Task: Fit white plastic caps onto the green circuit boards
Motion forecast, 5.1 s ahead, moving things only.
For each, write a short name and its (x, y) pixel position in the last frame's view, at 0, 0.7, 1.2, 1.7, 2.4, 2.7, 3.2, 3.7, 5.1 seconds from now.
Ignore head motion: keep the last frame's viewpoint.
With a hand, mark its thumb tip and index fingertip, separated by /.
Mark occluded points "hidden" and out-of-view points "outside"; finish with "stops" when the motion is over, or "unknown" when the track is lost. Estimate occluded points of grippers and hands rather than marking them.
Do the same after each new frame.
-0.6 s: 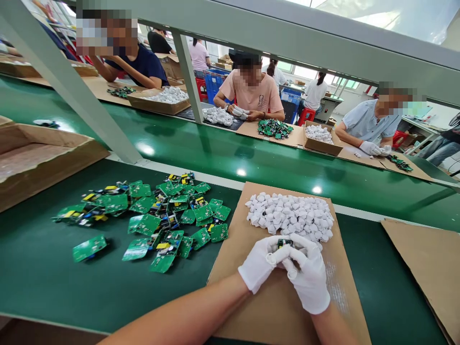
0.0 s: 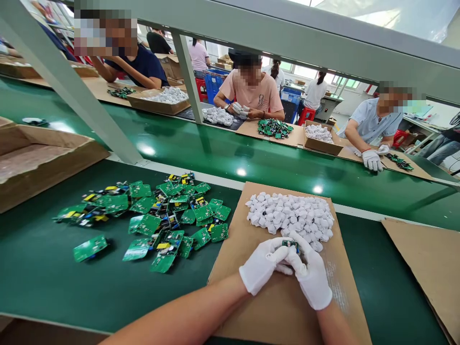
green circuit board: (290, 246) (293, 250) (297, 249) (297, 260) (298, 263) (301, 259) (300, 247) stops
left hand: (291, 247)/(297, 247) (302, 268)/(304, 253) (293, 247)/(298, 249) (290, 253)/(296, 246) (290, 256)/(300, 250) (292, 252)/(301, 242) (294, 246)/(303, 247) (297, 251)/(304, 247) (294, 249)/(301, 245)
right hand: (292, 251)/(292, 231) (292, 249)/(286, 235) (289, 252)/(291, 229) (291, 249)/(287, 231) (289, 251)/(284, 237) (302, 246)/(290, 233) (289, 249)/(282, 242) (296, 248)/(283, 241) (298, 246)/(284, 242)

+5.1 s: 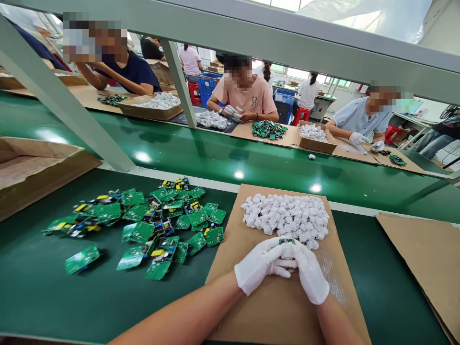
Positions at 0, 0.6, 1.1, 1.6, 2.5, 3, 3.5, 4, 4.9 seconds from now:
green circuit board: (286, 241) (285, 243) (293, 256) (263, 188) (217, 182) stops
white plastic cap: hidden hidden hidden (265, 189) (217, 179) stops
green circuit board: (215, 236) (215, 236) (215, 236) (215, 236) (215, 236) (225, 231) (281, 245) (284, 253) (283, 251)
left hand: (288, 248)/(296, 244) (292, 250)/(296, 247) (289, 248)/(291, 250) (270, 190)/(267, 185) (205, 252)/(224, 227) (228, 246)/(238, 223) (278, 233)/(289, 236) (282, 252)/(284, 244) (281, 250)/(289, 241)
right hand: (292, 245)/(279, 241) (286, 247)/(276, 243) (283, 251)/(276, 241) (294, 250)/(292, 227) (280, 256)/(275, 239) (292, 249)/(287, 235) (302, 248)/(299, 243) (308, 251)/(308, 248) (306, 256)/(308, 258)

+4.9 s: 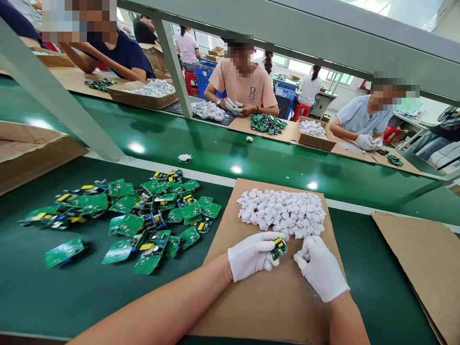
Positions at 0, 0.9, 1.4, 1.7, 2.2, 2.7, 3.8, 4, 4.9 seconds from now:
green circuit board: (278, 248) (277, 243) (276, 242) (277, 243) (277, 241) (279, 239) (278, 241) (274, 240) (282, 244)
white plastic cap: hidden (295, 249) (294, 247) (296, 243) (295, 245) (292, 244) (285, 244) hidden hidden
left hand: (277, 246)/(285, 237) (277, 240)/(281, 241) (276, 239)/(281, 236) (276, 239)/(284, 233) (277, 239)/(284, 235) (278, 241)/(284, 232) (282, 243)/(288, 232) (286, 246)/(290, 238) (283, 245)/(289, 249)
right hand: (301, 253)/(303, 255) (298, 247)/(297, 239) (296, 248)/(293, 244) (302, 242)/(293, 242) (301, 243)/(296, 241) (300, 243)/(294, 240) (288, 248)/(283, 236) (285, 248)/(278, 238) (281, 251)/(284, 226)

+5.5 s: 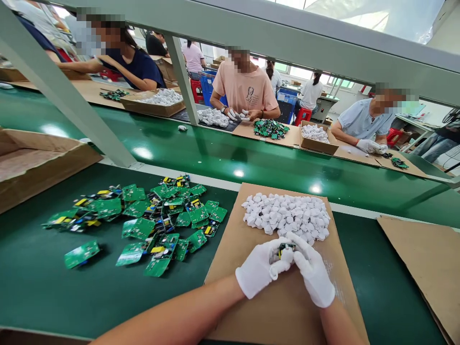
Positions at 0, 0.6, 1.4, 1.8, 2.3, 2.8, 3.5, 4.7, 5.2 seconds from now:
left hand: (294, 263)/(296, 253) (288, 252)/(294, 253) (287, 252)/(294, 245) (291, 253)/(301, 245) (292, 255)/(298, 256) (294, 256)/(297, 259) (294, 257)/(298, 260) (296, 266)/(299, 263) (292, 250)/(296, 259)

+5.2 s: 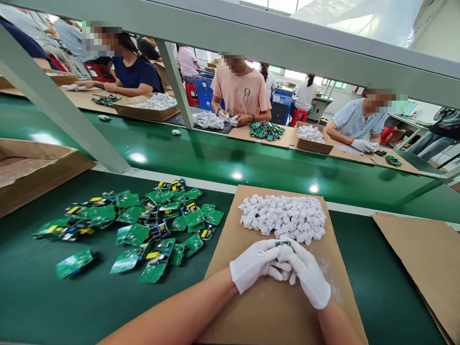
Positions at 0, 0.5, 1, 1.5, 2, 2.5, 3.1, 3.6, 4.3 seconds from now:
green circuit board: (283, 244) (280, 244) (284, 245) (284, 246) (263, 194) (252, 189) (233, 180) stops
white plastic cap: hidden hidden hidden (287, 254) (266, 196) (254, 190) (232, 177) stops
left hand: (288, 250)/(292, 259) (290, 255)/(295, 256) (286, 247)/(295, 252) (287, 254)/(292, 245) (269, 197)/(264, 184) (257, 174)/(253, 170) (273, 234)/(276, 219) (262, 235)/(268, 223) (262, 235)/(269, 223)
right hand: (286, 250)/(278, 242) (284, 250)/(279, 237) (283, 250)/(281, 237) (301, 246)/(288, 230) (293, 260)/(291, 258) (302, 246)/(300, 244) (287, 248)/(286, 241) (289, 247)/(286, 241) (292, 250)/(290, 251)

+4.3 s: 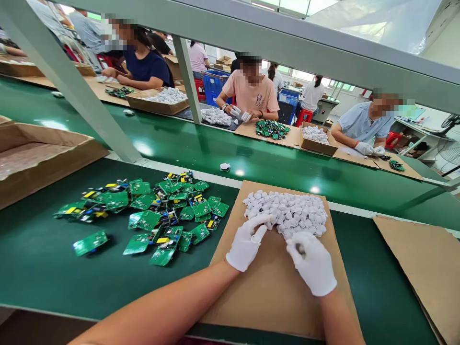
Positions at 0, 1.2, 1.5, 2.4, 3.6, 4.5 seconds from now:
green circuit board: (221, 209) (223, 195) (223, 192) (266, 224) (267, 227) (270, 228)
left hand: (266, 228)/(273, 218) (223, 204)/(227, 204) (221, 186)/(226, 189) (265, 219)/(272, 216) (271, 226)/(277, 220) (278, 243)/(276, 225)
right hand: (294, 245)/(292, 247) (283, 297)/(283, 260) (283, 302)/(284, 259) (302, 269)/(297, 255) (279, 246)/(279, 242) (286, 246)/(285, 236)

